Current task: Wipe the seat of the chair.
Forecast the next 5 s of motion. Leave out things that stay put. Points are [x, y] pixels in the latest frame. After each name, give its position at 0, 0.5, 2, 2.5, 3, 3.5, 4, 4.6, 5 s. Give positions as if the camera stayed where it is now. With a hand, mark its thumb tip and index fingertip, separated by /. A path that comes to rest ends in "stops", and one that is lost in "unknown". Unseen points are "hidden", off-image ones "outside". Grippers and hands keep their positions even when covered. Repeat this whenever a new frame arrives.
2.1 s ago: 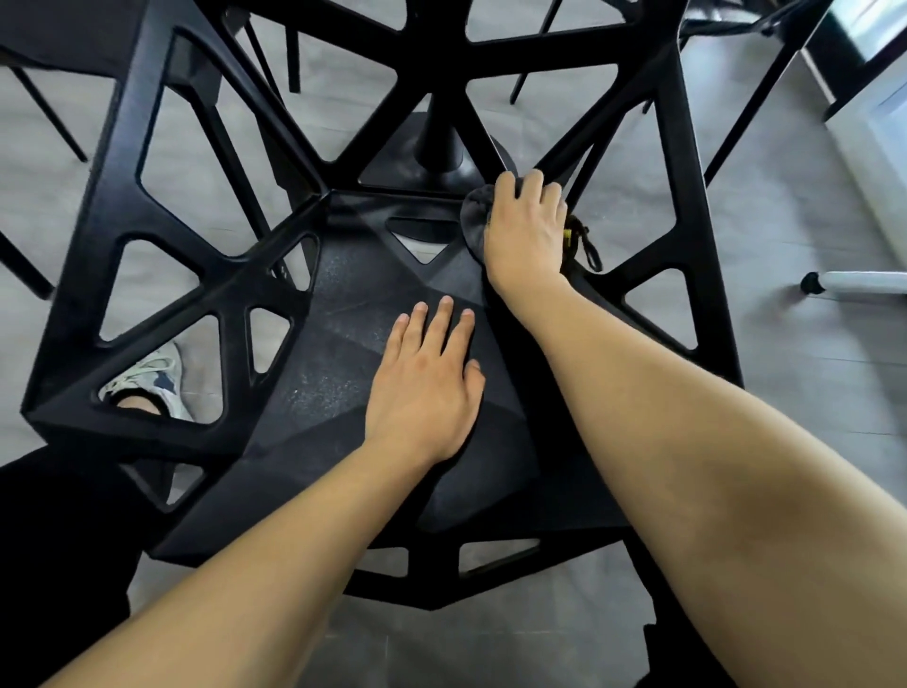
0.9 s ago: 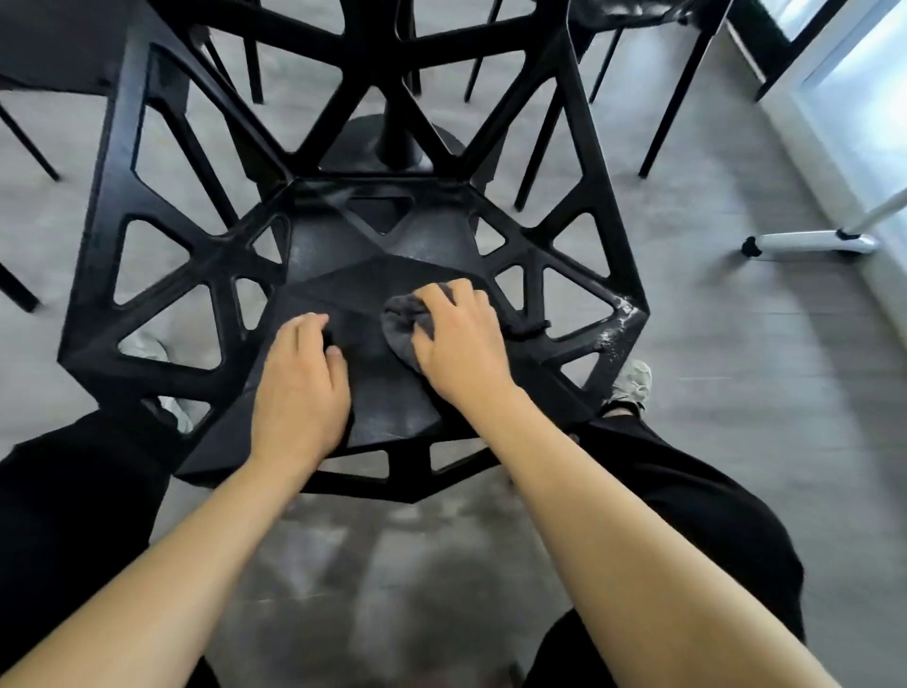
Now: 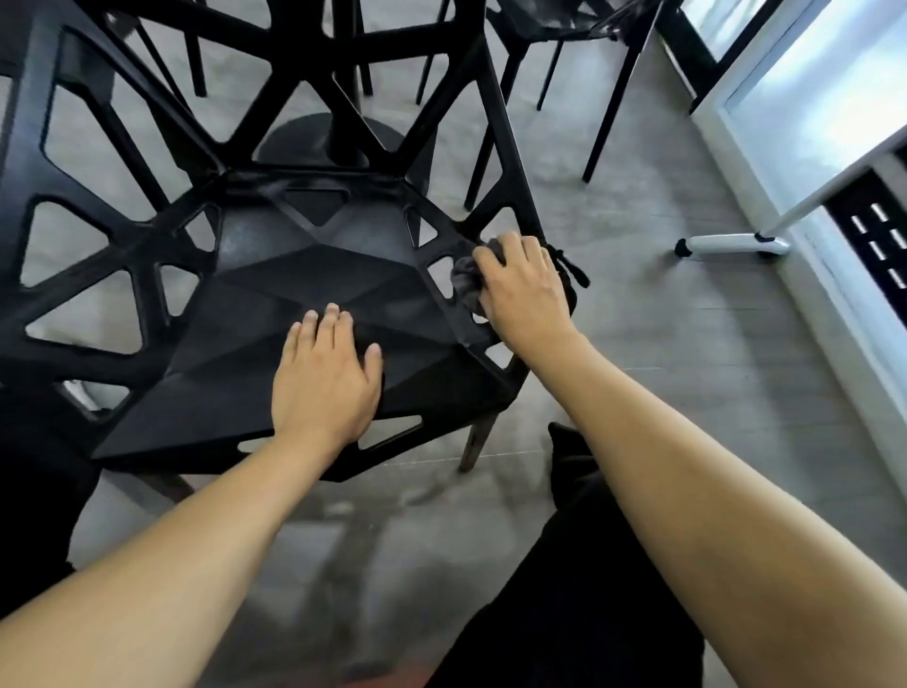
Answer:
dark gray cloth: [482, 279] [410, 376] [480, 239] [438, 249] [383, 183] [436, 267] [340, 317] [540, 295] [524, 273]
left hand: [370, 347]/[339, 318] [362, 351]/[340, 316] [396, 339]/[397, 297] [397, 336]/[396, 293] [394, 333]/[393, 294] [386, 328]/[376, 295] [304, 369]/[300, 341] [393, 336]/[388, 306] [415, 331]/[410, 287]
right hand: [492, 285]/[491, 263] [415, 381]/[426, 356] [468, 226]/[470, 227] [451, 259]/[437, 207] [395, 183]/[390, 166] [441, 273]/[443, 239] [348, 330]/[349, 299] [541, 302]/[553, 269] [541, 267]/[542, 261]

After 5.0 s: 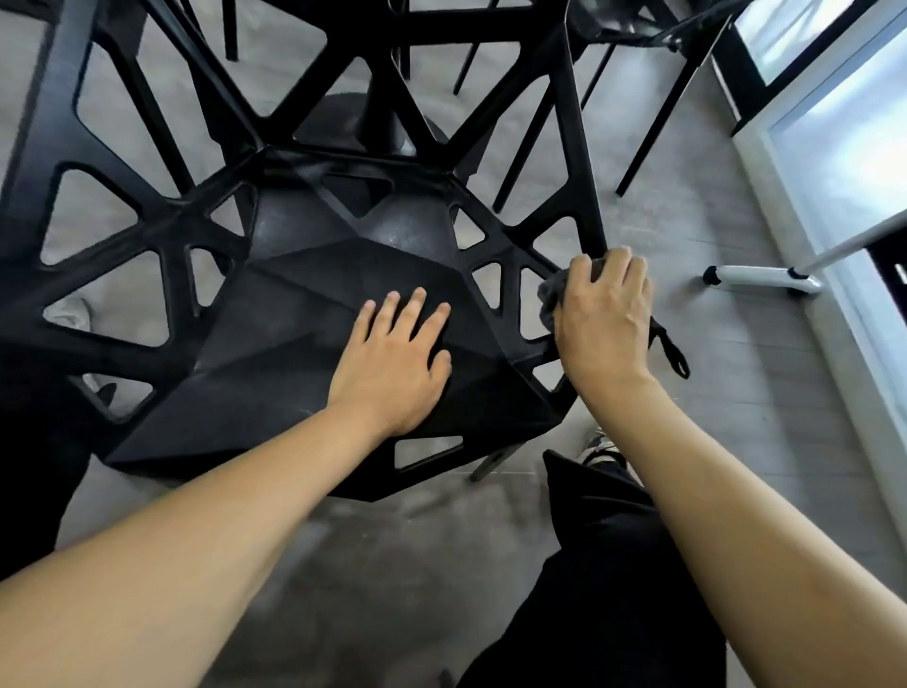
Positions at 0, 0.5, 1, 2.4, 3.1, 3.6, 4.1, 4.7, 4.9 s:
dark gray cloth: [570, 298] [574, 286] [604, 362] [409, 320] [353, 383] [406, 395] [529, 386] [129, 390] [121, 367]
left hand: [444, 348]/[443, 298] [443, 344]/[441, 297] [457, 363]/[453, 311] [338, 342]/[336, 312] [275, 363]/[307, 332] [265, 390]/[294, 347] [242, 393]/[286, 351] [39, 273]/[17, 327] [31, 265]/[28, 313]
right hand: [590, 294]/[592, 288] [572, 294]/[559, 283] [602, 358]/[627, 351] [393, 332]/[399, 303] [356, 391]/[368, 356] [403, 404]/[419, 374] [533, 387]/[555, 365] [107, 410]/[137, 354] [104, 363]/[133, 325]

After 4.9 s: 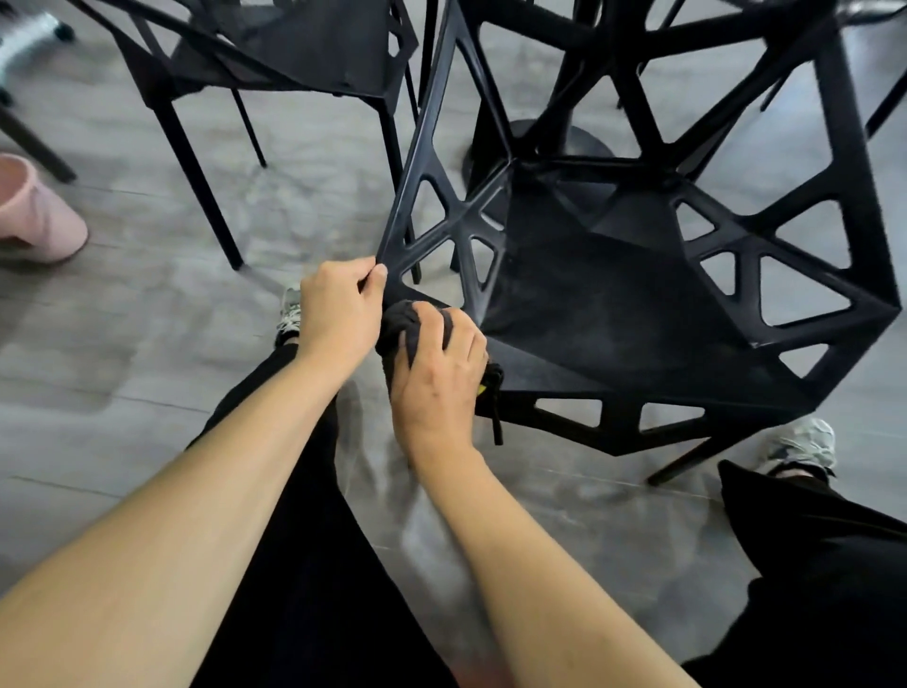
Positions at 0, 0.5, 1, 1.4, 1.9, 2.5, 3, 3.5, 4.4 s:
dark gray cloth: [418, 340] [489, 321] [517, 191] [593, 135] [536, 174] [524, 190] [662, 188] [615, 253] [630, 270]
left hand: [377, 264]/[369, 298] [444, 261]/[463, 217] [482, 288]/[472, 267] [483, 295]/[474, 297] [486, 296]/[476, 299] [484, 298]/[474, 295] [485, 287]/[473, 292] [486, 291]/[473, 283] [489, 294]/[477, 281]
right hand: [411, 336]/[425, 309] [479, 329]/[489, 280] [517, 202]/[528, 172] [596, 127]/[621, 116] [537, 165]/[551, 156] [514, 183]/[520, 175] [667, 177]/[682, 161] [619, 250]/[617, 236] [629, 274]/[633, 265]

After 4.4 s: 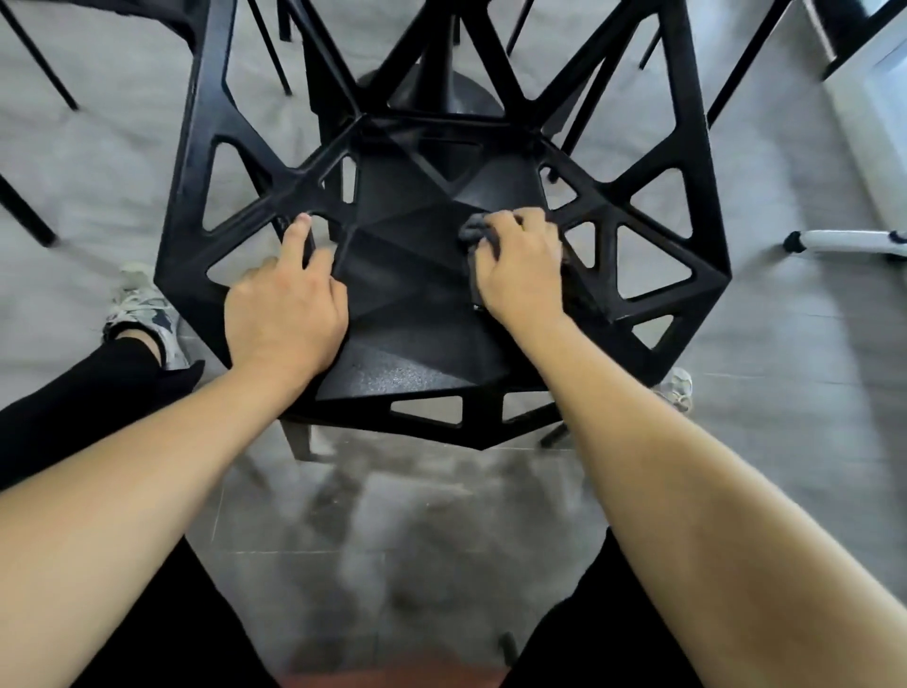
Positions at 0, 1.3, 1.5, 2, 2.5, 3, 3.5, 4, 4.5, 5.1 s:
dark gray cloth: [486, 244] [725, 236] [701, 177] [679, 41] [640, 224] [531, 134] [474, 180] [500, 324] [292, 370] [496, 370]
left hand: [324, 279]/[312, 263] [434, 317]/[426, 279] [432, 321]/[424, 282] [431, 317]/[423, 279] [433, 316]/[426, 279] [431, 319]/[423, 277] [422, 311]/[412, 274] [177, 249]/[178, 174] [174, 225]/[172, 195] [183, 235]/[190, 207]
right hand: [484, 249]/[490, 238] [737, 230]/[752, 212] [714, 163]/[723, 148] [692, 28]/[699, 24] [636, 237]/[639, 207] [521, 132]/[531, 116] [474, 181]/[483, 167] [504, 322]/[506, 293] [259, 375]/[274, 329] [468, 377]/[491, 350]

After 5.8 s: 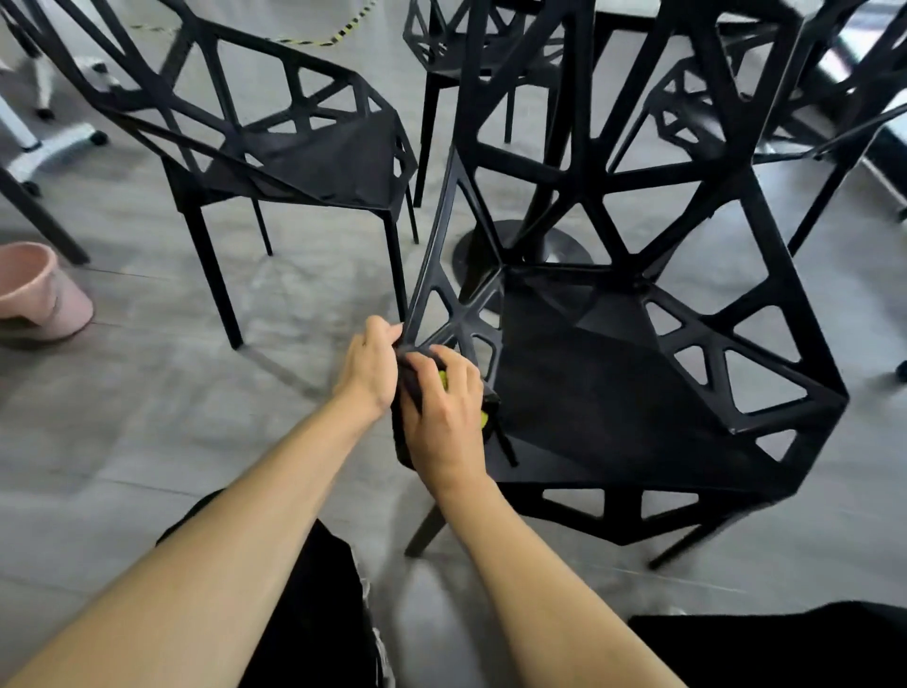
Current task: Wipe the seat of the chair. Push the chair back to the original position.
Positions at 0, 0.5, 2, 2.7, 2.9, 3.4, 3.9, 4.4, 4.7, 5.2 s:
black lattice chair: [588, 333] [588, 333] [667, 308] [744, 292] [755, 279] [827, 218] [825, 236] [843, 265] [896, 273] outside
dark gray cloth: [432, 386] [458, 220] outside outside outside outside outside outside outside outside
left hand: [383, 313]/[417, 322] [375, 318]/[410, 334] [543, 195]/[542, 192] [738, 166]/[720, 150] outside outside outside outside outside outside
right hand: [408, 378]/[415, 358] [437, 213]/[440, 201] outside outside outside outside outside outside outside outside

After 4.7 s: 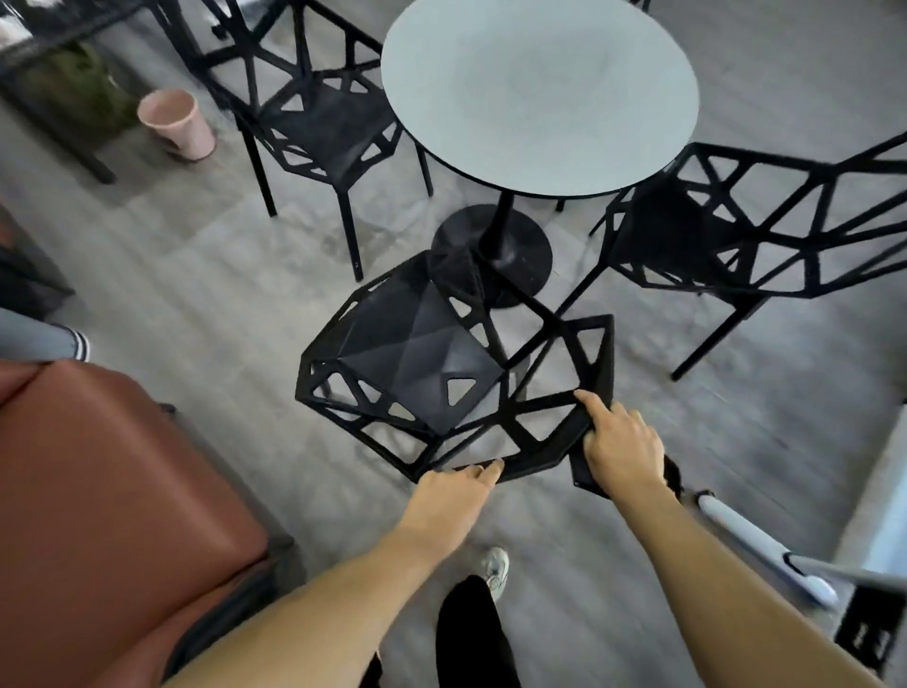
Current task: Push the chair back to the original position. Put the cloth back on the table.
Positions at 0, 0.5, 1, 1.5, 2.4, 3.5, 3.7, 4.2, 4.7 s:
black lattice chair: [453, 376] [427, 408] [416, 409] [390, 364] [380, 350] stops
dark gray cloth: [602, 465] [458, 605] [477, 601] [391, 526] [327, 398] [161, 115] [150, 57] [49, 58] outside
left hand: [457, 484]/[496, 443] [288, 491]/[314, 484] [277, 529]/[298, 510] [208, 416]/[230, 395] [299, 388]/[313, 396] [109, 52]/[148, 85] [109, 46]/[106, 20] outside/[78, 16] outside
right hand: [598, 424]/[584, 387] [462, 552]/[466, 514] [480, 543]/[491, 524] [390, 470]/[402, 469] [354, 356]/[349, 369] [208, 102]/[180, 81] [195, 41]/[158, 24] [222, 59]/[208, 67] outside/[156, 33]

